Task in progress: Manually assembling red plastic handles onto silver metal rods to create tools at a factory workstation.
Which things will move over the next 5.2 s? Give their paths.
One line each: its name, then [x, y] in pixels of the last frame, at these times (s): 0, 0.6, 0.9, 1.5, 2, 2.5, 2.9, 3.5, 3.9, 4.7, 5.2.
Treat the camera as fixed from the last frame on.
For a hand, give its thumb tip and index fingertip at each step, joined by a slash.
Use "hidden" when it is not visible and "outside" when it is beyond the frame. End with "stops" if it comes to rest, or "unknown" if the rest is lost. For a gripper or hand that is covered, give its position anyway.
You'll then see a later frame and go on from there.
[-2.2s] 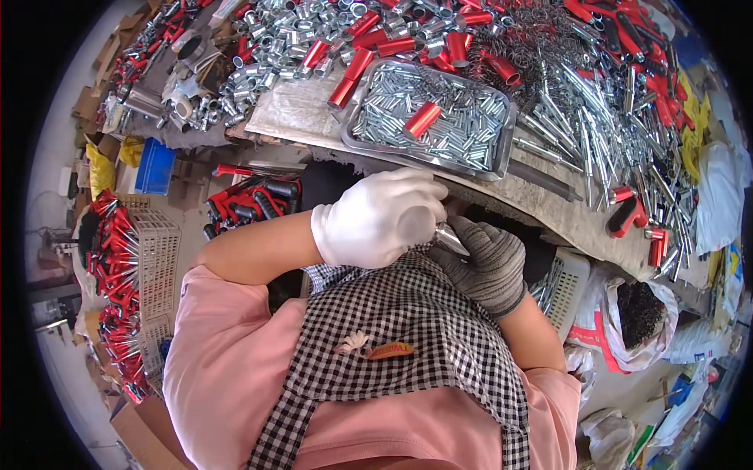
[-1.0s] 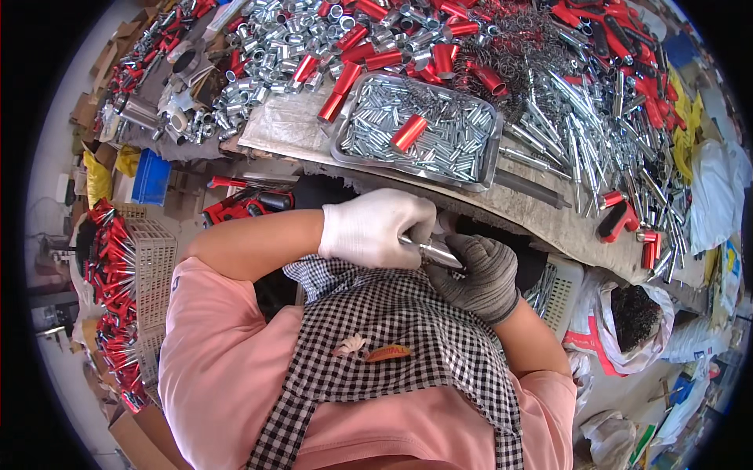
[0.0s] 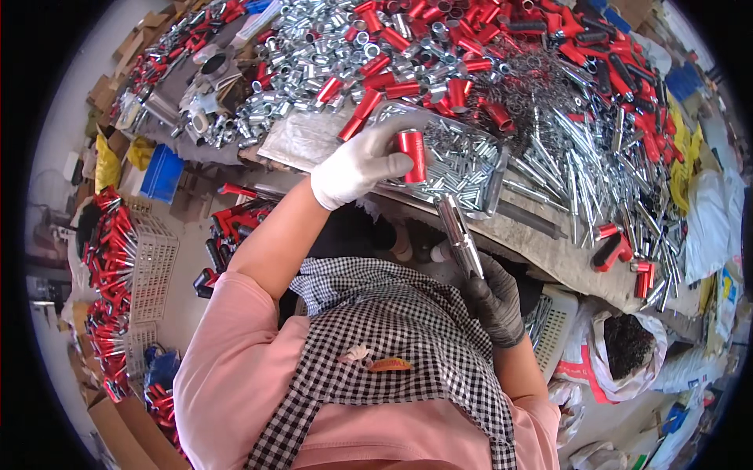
silver metal tool barrel: [460, 239] [475, 228] [440, 242] [366, 280] [369, 288] hidden hidden hidden hidden hidden hidden
red cylindrical sleeve: [412, 156] [405, 190] [402, 184] [365, 231] [377, 229] [400, 204] [426, 219] [477, 222] [476, 206] stops
dark coil spring: hidden hidden hidden hidden hidden hidden [453, 215] [500, 227] [503, 212] [497, 207] [498, 203]
left hand: [414, 164]/[422, 123] [390, 203]/[415, 172] [406, 188]/[412, 161] [373, 192]/[393, 207] [393, 253]/[399, 256] [404, 229]/[404, 218] [417, 236]/[418, 222] [464, 235]/[460, 221] [469, 229]/[465, 214] [465, 223]/[461, 210] [462, 226]/[456, 212]
right hand: [474, 283]/[458, 251] [487, 274]/[467, 242] [455, 280]/[437, 249] [396, 246]/[408, 216] [423, 111]/[430, 107] [451, 168]/[457, 161] [460, 226]/[445, 192] [505, 220]/[497, 201] [538, 165]/[532, 140] [602, 149]/[623, 147] [611, 251]/[619, 238]

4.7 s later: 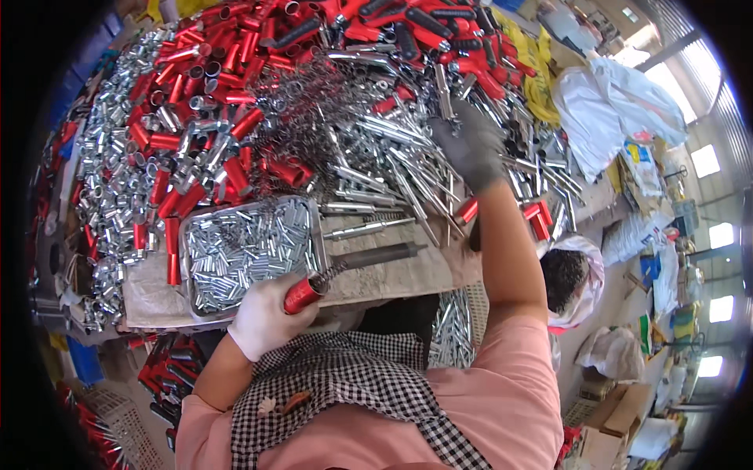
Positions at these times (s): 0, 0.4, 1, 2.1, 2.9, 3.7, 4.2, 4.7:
silver metal tool barrel: hidden hidden [207, 356] hidden hidden [178, 294] [289, 374] [283, 370]
red cylindrical sleeve: [302, 295] [303, 293] [297, 341] [316, 397] [314, 383] [283, 358] [310, 369] [297, 351]
red and black pistol-grip handle: [475, 236] [494, 226] [366, 360] [357, 410] [356, 393] [328, 427] [351, 361] [336, 369]
dark coil spring: [333, 271] [330, 270] [326, 342] hidden hidden hidden hidden hidden
left hand: [311, 307]/[301, 297] [308, 314]/[297, 303] [278, 353]/[270, 340] [309, 423]/[302, 412] [309, 399]/[306, 390] [253, 339]/[247, 331] [293, 388]/[284, 375] [278, 359]/[271, 349]
right hand: [428, 127]/[455, 108] [489, 216]/[491, 197] [381, 365]/[354, 320] [369, 397]/[334, 395] [367, 378]/[331, 372] [327, 368]/[288, 365] [344, 379]/[323, 343] [337, 375]/[323, 349]

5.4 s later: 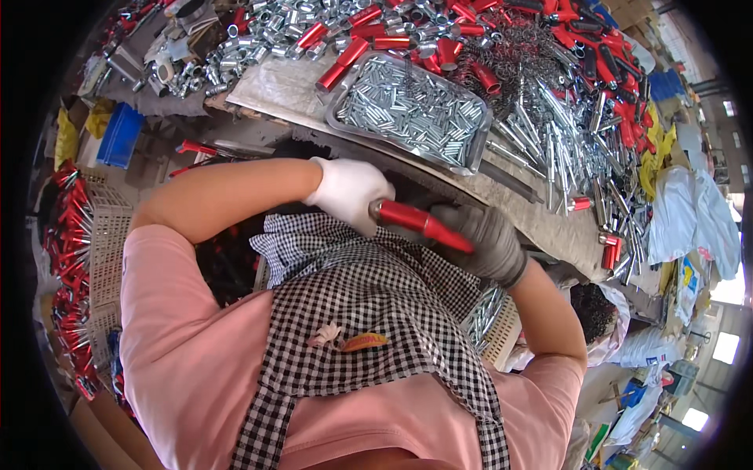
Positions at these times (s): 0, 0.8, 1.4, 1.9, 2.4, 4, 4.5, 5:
silver metal tool barrel: [375, 209] [367, 201] [302, 112] [318, 156] [331, 155] [396, 182] [386, 196] [386, 186]
red cylindrical sleeve: [402, 215] [391, 214] [298, 174] [282, 209] hidden hidden hidden hidden
red and black pistol-grip handle: [452, 239] [429, 245] [316, 200] [272, 220] [281, 204] [327, 227] hidden hidden
left hand: [368, 227]/[371, 215] [355, 198]/[357, 191] [304, 98]/[331, 106] [330, 159]/[346, 166] [337, 159]/[357, 173] [414, 198]/[416, 197] [403, 219]/[393, 204] [396, 208]/[383, 191]
right hand: [441, 246]/[438, 214] [423, 249]/[424, 215] [350, 234]/[332, 189] [341, 57]/[357, 42] [320, 54]/[328, 48] [606, 162]/[598, 155] [403, 196]/[408, 171] [438, 169]/[444, 138]

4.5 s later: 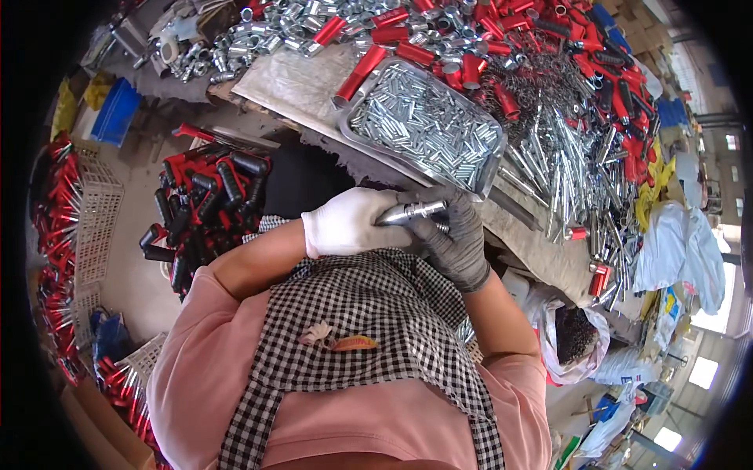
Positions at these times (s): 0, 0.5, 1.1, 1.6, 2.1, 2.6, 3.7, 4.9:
silver metal tool barrel: [393, 216] [393, 205] [396, 212] [390, 228] [388, 239] [390, 239] [330, 179] hidden
knurled silver collar: hidden [464, 182] [485, 196] [426, 217] [425, 232] [425, 235] [296, 148] hidden
silver nozzle tip: [428, 208] [428, 192] [438, 202] [449, 214] [448, 232] [447, 233] [277, 135] hidden
left hand: [409, 242]/[399, 224] [403, 229]/[389, 209] [400, 238]/[395, 216] [394, 250]/[394, 231] [393, 259]/[391, 241] [392, 261]/[392, 242] [331, 154]/[342, 161] [424, 203]/[428, 216]
right hand: [412, 219]/[419, 193] [448, 193]/[457, 161] [463, 209]/[468, 185] [424, 231]/[436, 159] [433, 236]/[439, 179] [433, 241]/[440, 191] [403, 263]/[413, 206] [453, 194]/[441, 191]

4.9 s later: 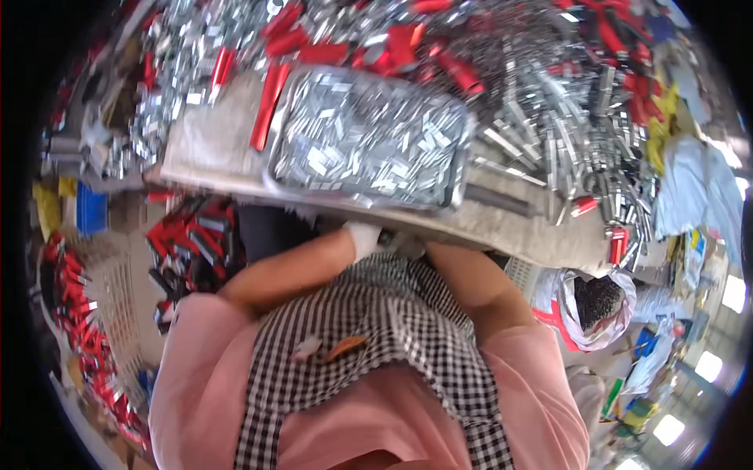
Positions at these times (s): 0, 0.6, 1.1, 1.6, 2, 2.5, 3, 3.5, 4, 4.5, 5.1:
silver metal tool barrel: hidden hidden hidden [280, 237] [156, 295] [160, 258] hidden hidden hidden hidden hidden
red cylindrical sleeve: hidden hidden hidden [349, 271] [203, 304] hidden hidden hidden hidden hidden hidden
red and black pistol-grip handle: hidden hidden hidden [401, 325] [252, 328] [185, 319] hidden hidden hidden hidden hidden
knurled silver collar: hidden hidden hidden [227, 218] [129, 295] [158, 236] hidden hidden hidden hidden hidden
silver nozzle tip: hidden hidden hidden hidden [119, 297] [157, 225] hidden hidden hidden hidden hidden
silver metal rod: hidden hidden hidden hidden hidden hidden hidden hidden [523, 181] [416, 192] [425, 172]
left hand: [403, 207]/[413, 216] [403, 235]/[403, 223] [398, 249]/[397, 249] [228, 235]/[256, 223] [177, 290]/[193, 291] [171, 286]/[167, 266] [177, 228]/[178, 216] [196, 203]/[194, 190] [464, 207]/[461, 155] [411, 186]/[415, 132] [428, 184]/[457, 132]
right hand: [435, 186]/[422, 184] [444, 179]/[433, 179] [394, 234]/[387, 228] [407, 275]/[365, 254] [258, 293]/[246, 275] [315, 239]/[308, 239] [375, 239]/[366, 229] [549, 177]/[562, 168] [520, 207]/[533, 194] [412, 236]/[401, 206] [414, 226]/[413, 176]

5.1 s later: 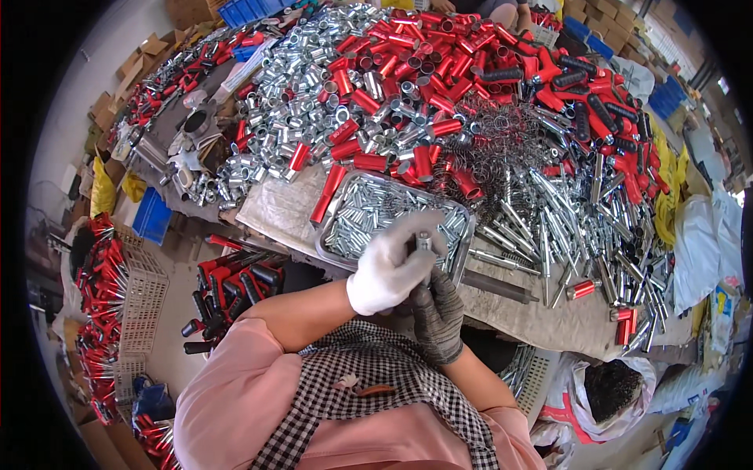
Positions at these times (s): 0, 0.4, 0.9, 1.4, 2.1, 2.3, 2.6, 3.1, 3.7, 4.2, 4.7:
silver metal rod: [424, 249] [481, 268] [467, 280] [419, 342] [469, 327] [475, 327] [475, 307] [486, 301] [457, 291] [464, 296] [471, 300]
silver metal tube: hidden hidden [373, 125] [404, 331] [450, 289] [451, 296] [457, 276] [480, 264] [469, 250] [427, 242] [436, 277]
small dark coil spring: hidden hidden hidden hidden hidden [390, 195] [370, 199] [380, 206] [382, 255] [357, 267] [362, 252]
left hand: [422, 255]/[440, 218] [426, 157]/[411, 117] [373, 122]/[363, 124] [406, 348]/[417, 328] [391, 197]/[402, 186] [384, 199]/[391, 189] [378, 200]/[381, 190] [377, 204]/[392, 192] [393, 255]/[404, 238] [369, 272]/[366, 269] [360, 254]/[372, 242]
right hand: [415, 290]/[421, 258] [463, 288]/[459, 263] [462, 306]/[461, 291] [394, 368]/[424, 286] [470, 332]/[454, 309] [466, 331]/[460, 309] [480, 312]/[468, 293] [473, 304]/[465, 286] [433, 287]/[451, 263] [429, 260]/[437, 240] [453, 301]/[460, 275]

